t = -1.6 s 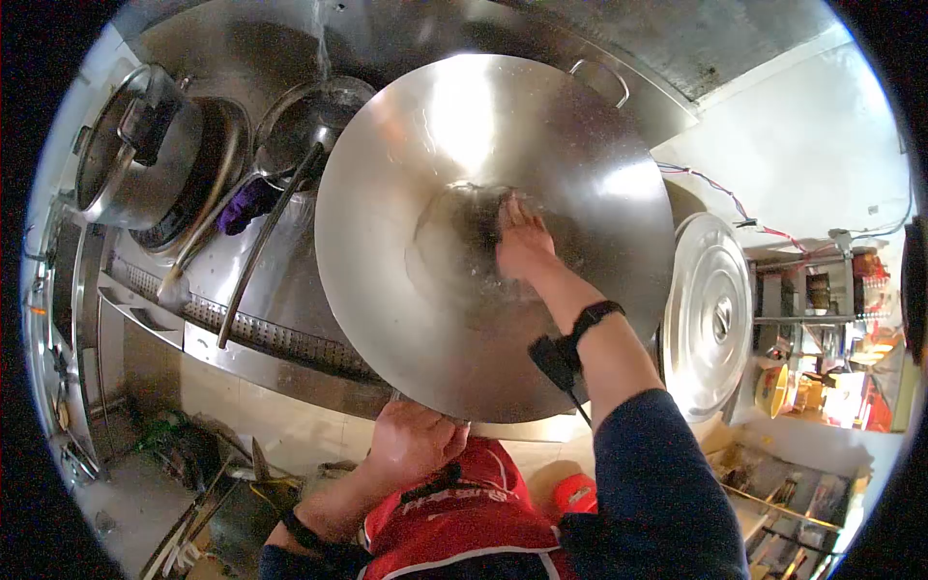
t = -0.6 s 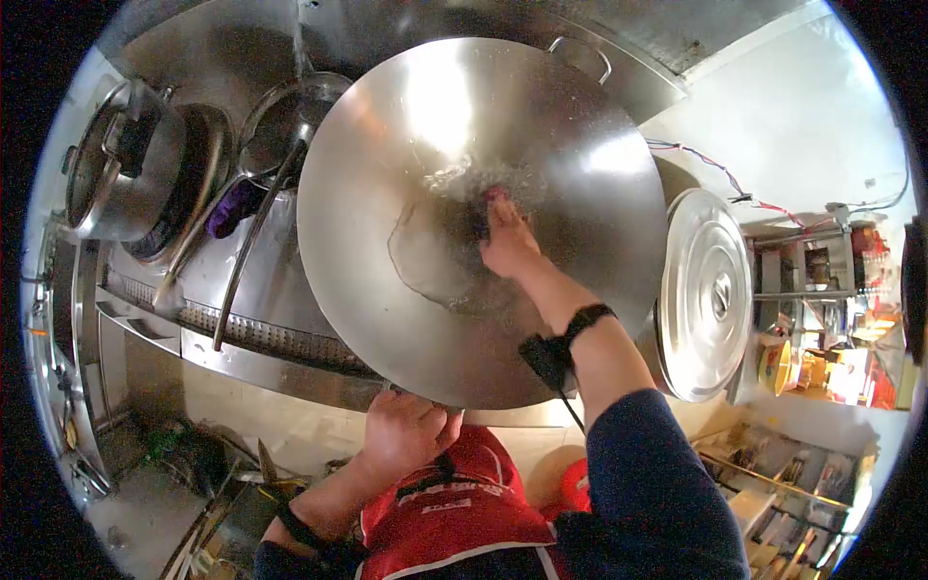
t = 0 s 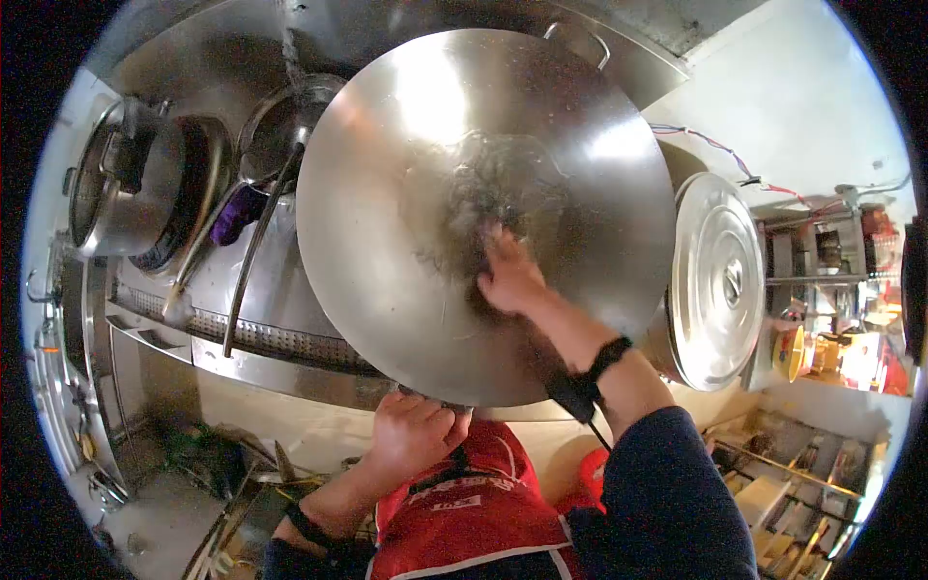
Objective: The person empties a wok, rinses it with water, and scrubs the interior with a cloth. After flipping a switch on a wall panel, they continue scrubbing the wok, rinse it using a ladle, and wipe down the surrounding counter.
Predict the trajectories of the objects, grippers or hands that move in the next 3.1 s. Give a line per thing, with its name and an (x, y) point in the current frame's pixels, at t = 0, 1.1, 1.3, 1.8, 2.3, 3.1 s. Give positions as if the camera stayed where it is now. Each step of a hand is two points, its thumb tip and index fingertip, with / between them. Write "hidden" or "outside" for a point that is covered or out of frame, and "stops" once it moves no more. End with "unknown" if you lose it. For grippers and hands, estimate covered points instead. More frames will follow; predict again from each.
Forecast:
large steel wok: (484, 216) (492, 192) (492, 195) (496, 214) (460, 226) (467, 216)
dark red scouring pad: (490, 236) (421, 285) (533, 314) (588, 299) (401, 92) (481, 161)
left hand: (463, 417)/(440, 432) (474, 356)/(451, 353) (472, 363)/(446, 360) (484, 404)/(461, 405) (456, 444)/(438, 433) (458, 433)/(436, 435)
right hand: (478, 273)/(486, 226) (438, 307)/(438, 305) (546, 321)/(533, 310) (591, 313)/(584, 295) (395, 133)/(401, 91) (476, 203)/(481, 165)

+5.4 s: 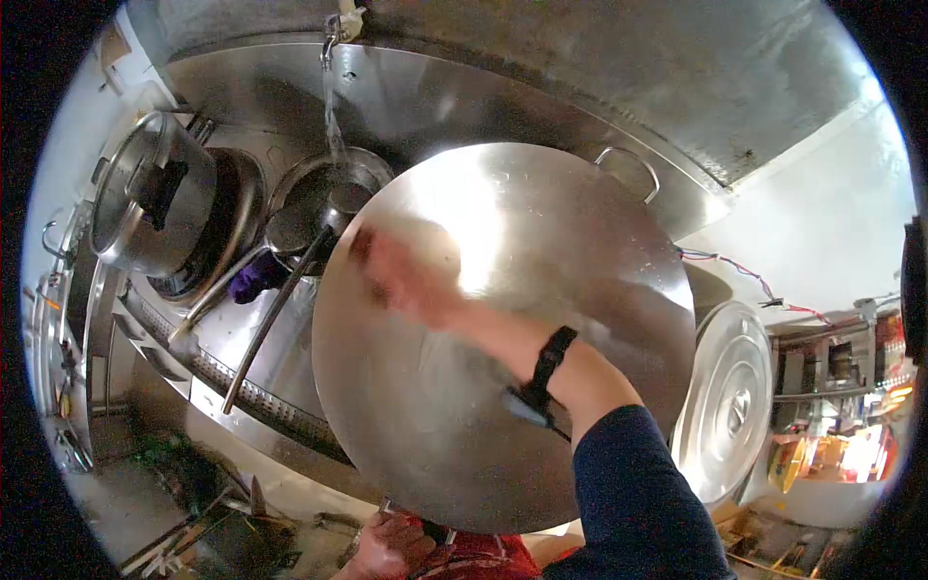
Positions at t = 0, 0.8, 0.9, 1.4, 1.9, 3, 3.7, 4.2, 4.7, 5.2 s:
dark red scouring pad: (365, 249) (629, 310) (591, 413) (487, 269) (459, 323) (463, 363) (484, 261) (478, 423) (455, 403) (499, 396)
left hand: (440, 543)/(431, 538) (439, 541)/(411, 549) (438, 537)/(410, 545) (433, 547)/(411, 548) (425, 556)/(411, 553) (432, 538)/(411, 544) (434, 540)/(410, 550) (423, 571)/(413, 566) (263, 513)/(262, 512) (274, 539)/(274, 534)
right hand: (389, 284)/(374, 257) (639, 355)/(630, 325) (600, 461)/(589, 437) (474, 323)/(475, 281) (437, 379)/(431, 332) (449, 423)/(446, 382) (473, 320)/(475, 278) (455, 480)/(451, 452) (421, 473)/(417, 452) (443, 484)/(441, 461)

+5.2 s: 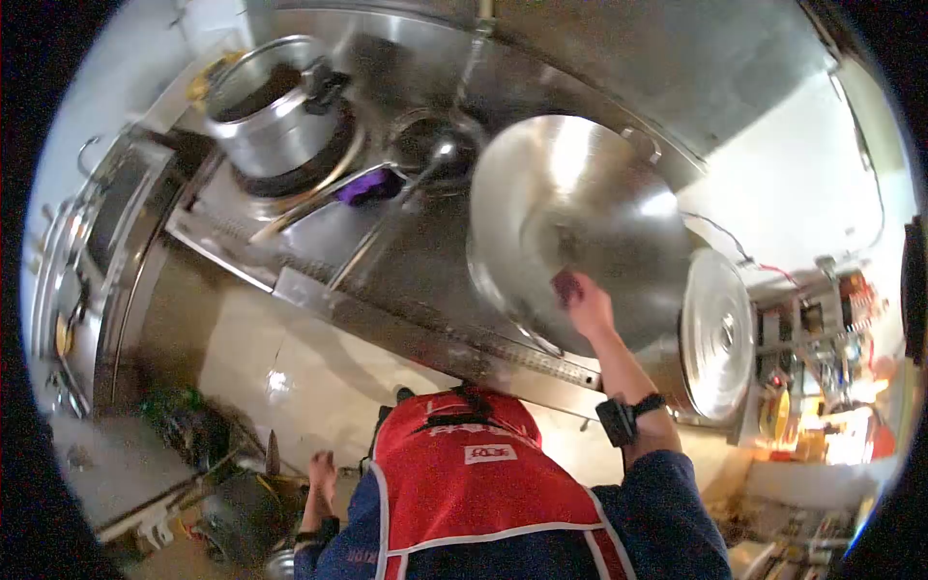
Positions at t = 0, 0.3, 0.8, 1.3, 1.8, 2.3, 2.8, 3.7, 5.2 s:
large steel wok: (579, 238) (579, 238) (579, 238) (579, 238) (577, 239) (598, 252) (598, 253) (565, 218) (588, 244)
dark red scouring pad: (566, 287) (541, 292) (411, 241) stops
left hand: (333, 457)/(332, 453) (315, 431)/(316, 434) (335, 432)/(335, 436) (537, 340)/(534, 323) (580, 356)/(566, 335) (564, 365)/(555, 353) (507, 373)/(485, 370) (480, 367)/(465, 366) (573, 352)/(568, 328)
right hand: (569, 296)/(565, 282) (547, 297)/(544, 289) (505, 254)/(510, 241) (651, 187)/(658, 184) (650, 134)/(652, 137) (669, 122)/(670, 134) (677, 99)/(684, 109) (585, 24)/(615, 26) (662, 151)/(677, 147)

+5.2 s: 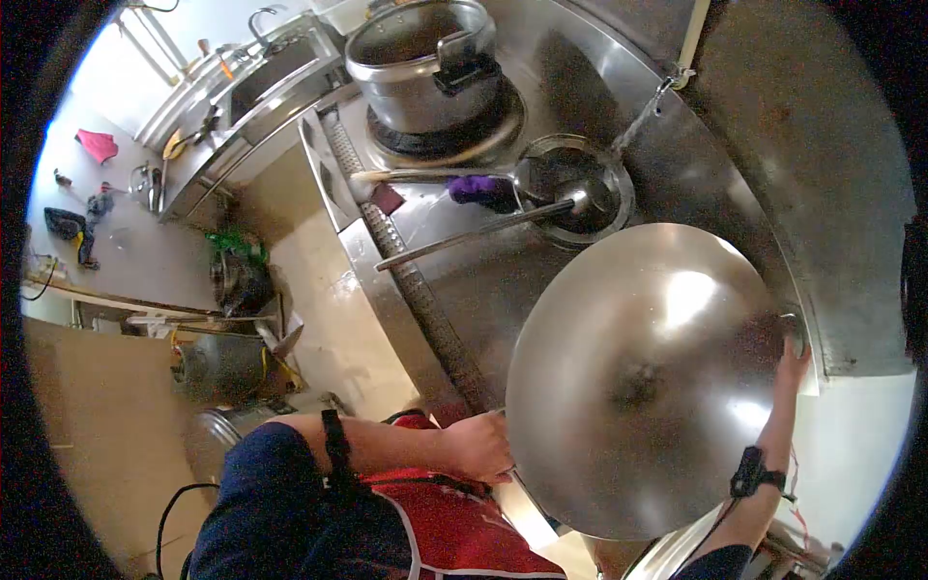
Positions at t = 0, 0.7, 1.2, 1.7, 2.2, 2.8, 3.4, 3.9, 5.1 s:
large steel wok: (645, 381) (652, 359) stops
long metal spatula with wooden grip: (442, 174) (442, 174) (442, 174) (506, 157) (533, 170) (506, 133) (585, 167) (602, 292) (600, 436)
long-handled steel ladle: (486, 229) (486, 229) (486, 229) (486, 229) (486, 229) (486, 229) (486, 229) (486, 229) (496, 207)
left hand: (509, 480)/(529, 456) (466, 203)/(462, 193) (490, 184)/(494, 176) (520, 145)/(522, 140) (542, 163)/(547, 159) (498, 125)/(494, 121) (547, 159)/(561, 146) (504, 232)/(509, 219) (425, 243)/(427, 228)
right hand: (787, 336)/(804, 341) (658, 494)/(662, 489) (542, 474)/(550, 471) (492, 471)/(500, 473) (458, 472)/(468, 480) (529, 406)/(541, 403) (580, 141)/(567, 150) (660, 280)/(646, 276) (579, 485)/(602, 492)

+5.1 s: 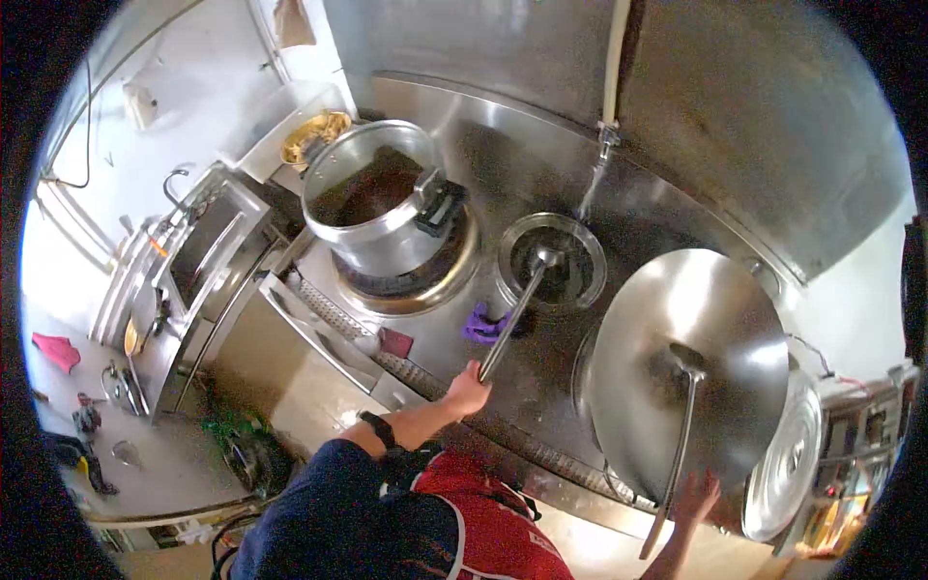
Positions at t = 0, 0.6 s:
long-handled steel ladle: (513, 318) (485, 265)
left hand: (487, 383)/(478, 368) (452, 347)/(442, 341)
right hand: (692, 481)/(709, 475) (668, 475)/(687, 478)

